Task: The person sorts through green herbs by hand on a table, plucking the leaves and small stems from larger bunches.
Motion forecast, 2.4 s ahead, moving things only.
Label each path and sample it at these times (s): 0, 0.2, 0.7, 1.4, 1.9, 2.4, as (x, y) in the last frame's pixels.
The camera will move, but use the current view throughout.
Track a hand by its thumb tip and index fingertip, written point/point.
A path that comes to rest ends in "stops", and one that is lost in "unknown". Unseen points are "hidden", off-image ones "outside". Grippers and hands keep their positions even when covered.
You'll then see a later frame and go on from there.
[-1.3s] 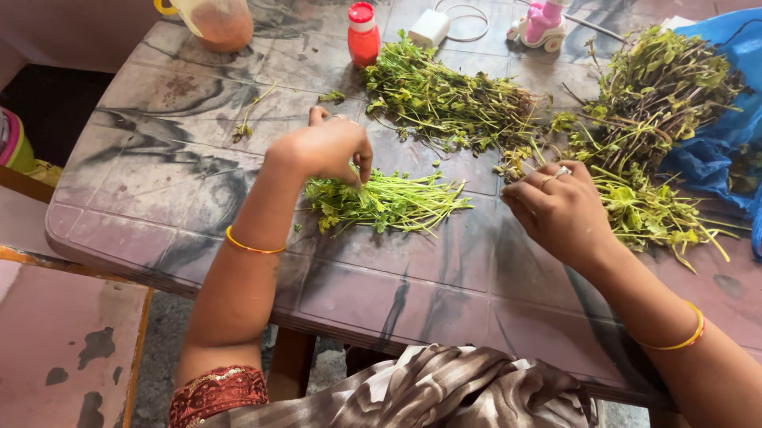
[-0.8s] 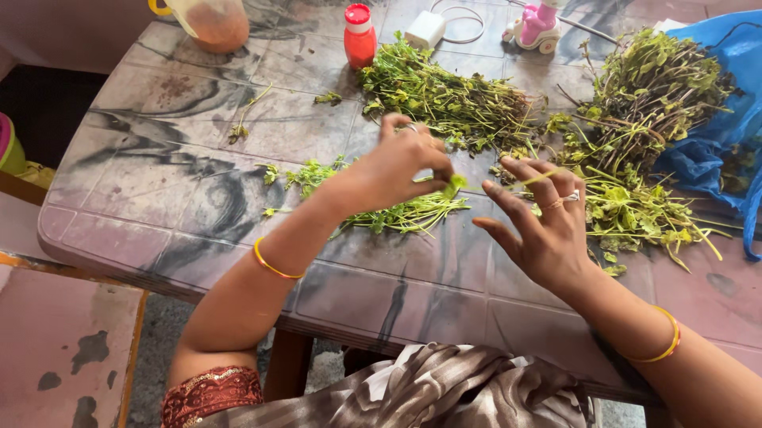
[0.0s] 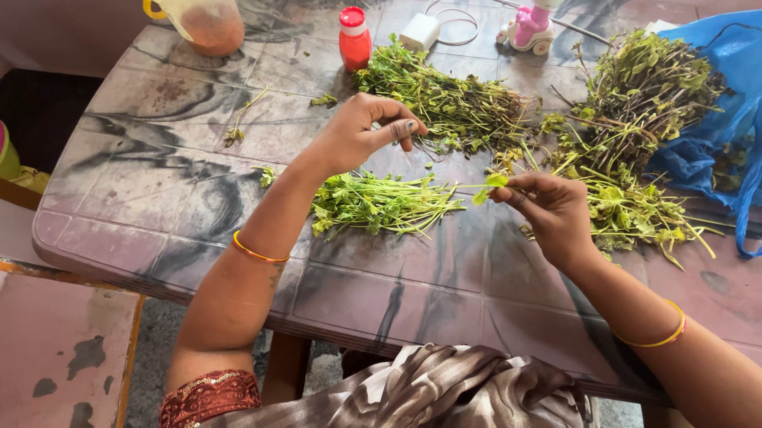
herb sprig with yellow-green leaves: (491, 185) (492, 186) (473, 173) (630, 133) (623, 190) hidden
left hand: (415, 127)/(421, 132) (419, 135)/(420, 142) (419, 143)/(419, 146) (394, 122)/(393, 120) (383, 112)/(381, 111) (418, 60)/(422, 62)
right hand: (503, 194)/(500, 190) (503, 194)/(500, 190) (507, 189)/(501, 189) (610, 152)/(622, 145) (623, 185)/(626, 166) (558, 185)/(568, 182)

